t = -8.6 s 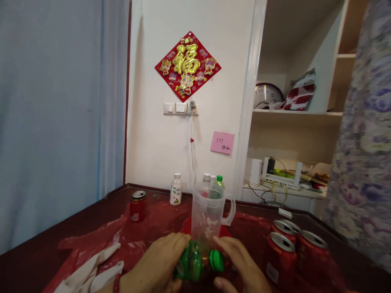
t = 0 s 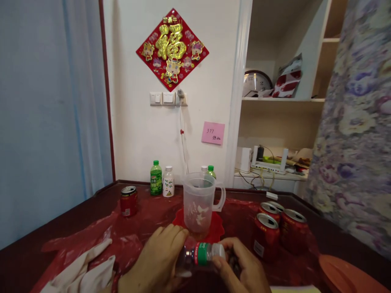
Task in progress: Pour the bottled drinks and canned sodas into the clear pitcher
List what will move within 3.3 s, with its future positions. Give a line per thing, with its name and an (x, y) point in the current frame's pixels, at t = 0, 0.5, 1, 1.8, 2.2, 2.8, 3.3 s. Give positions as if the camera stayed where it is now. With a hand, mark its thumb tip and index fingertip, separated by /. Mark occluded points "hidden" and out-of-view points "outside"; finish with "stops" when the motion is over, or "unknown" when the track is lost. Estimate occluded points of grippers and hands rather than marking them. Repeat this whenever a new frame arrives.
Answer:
clear bottle with red label and green neck band: (186, 256) (185, 252) (170, 224) (169, 163) (173, 154) (181, 149) (175, 161)
white bottle cap: (204, 231) (217, 251) (224, 243) (217, 249) (218, 248) (218, 248) (223, 242)
left hand: (184, 266)/(189, 241) (180, 270)/(185, 250) (167, 243)/(172, 223) (166, 163)/(177, 160) (177, 152)/(185, 156) (187, 150)/(191, 155) (174, 170)/(176, 159)

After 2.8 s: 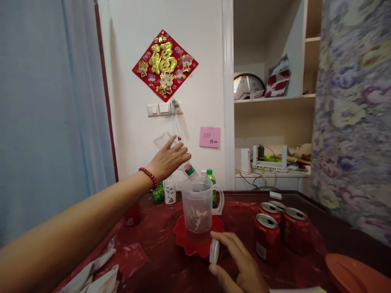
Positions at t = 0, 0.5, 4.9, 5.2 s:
clear bottle with red label and green neck band: (175, 156) (171, 168) (146, 187) (146, 187)
white bottle cap: (214, 251) (219, 244) (144, 173) (144, 173)
clear bottle with white fruit label: (203, 181) (203, 181) (203, 181) (194, 177)
white bottle cap: (203, 172) (203, 172) (203, 172) (194, 166)
left hand: (182, 157)/(186, 161) (171, 177)/(172, 166) unknown
right hand: (215, 261)/(209, 236) (220, 250)/(219, 229) unknown

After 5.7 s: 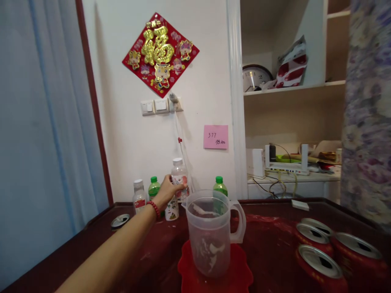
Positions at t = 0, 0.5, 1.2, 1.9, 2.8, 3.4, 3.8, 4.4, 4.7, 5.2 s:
clear bottle with white fruit label: (180, 181) outside outside outside (166, 200) (166, 185) (166, 182) (166, 175) (173, 177) (186, 180)
white bottle cap: (177, 161) (193, 233) outside outside outside outside outside outside outside outside
left hand: (188, 184)/(180, 178) outside/(188, 292) outside outside (166, 216)/(171, 195) (157, 193)/(172, 180) (154, 188)/(171, 176) (159, 176)/(177, 172) (175, 174)/(185, 175) (190, 178)/(202, 182)

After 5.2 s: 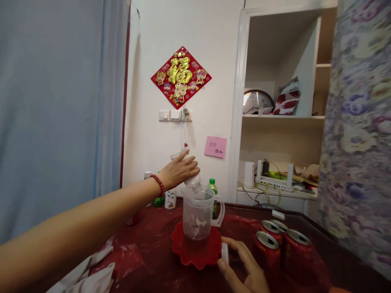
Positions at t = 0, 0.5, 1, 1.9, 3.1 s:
clear bottle with white fruit label: (187, 173) (177, 194) (191, 244) (192, 246) (194, 250)
white bottle cap: (225, 253) (228, 250) (221, 255) (220, 257) (223, 265)
left hand: (190, 171)/(197, 176) (172, 200)/(181, 184) (179, 253)/(194, 235) (178, 255)/(197, 229) (181, 257)/(199, 233)
right hand: (220, 256)/(219, 241) (227, 253)/(227, 236) (219, 263)/(219, 244) (219, 262)/(218, 248) (221, 259)/(219, 260)

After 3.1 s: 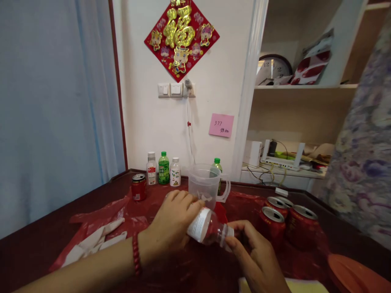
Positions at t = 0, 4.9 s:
clear bottle with white fruit label: (200, 224) (158, 180)
white bottle cap: (230, 238) (157, 164)

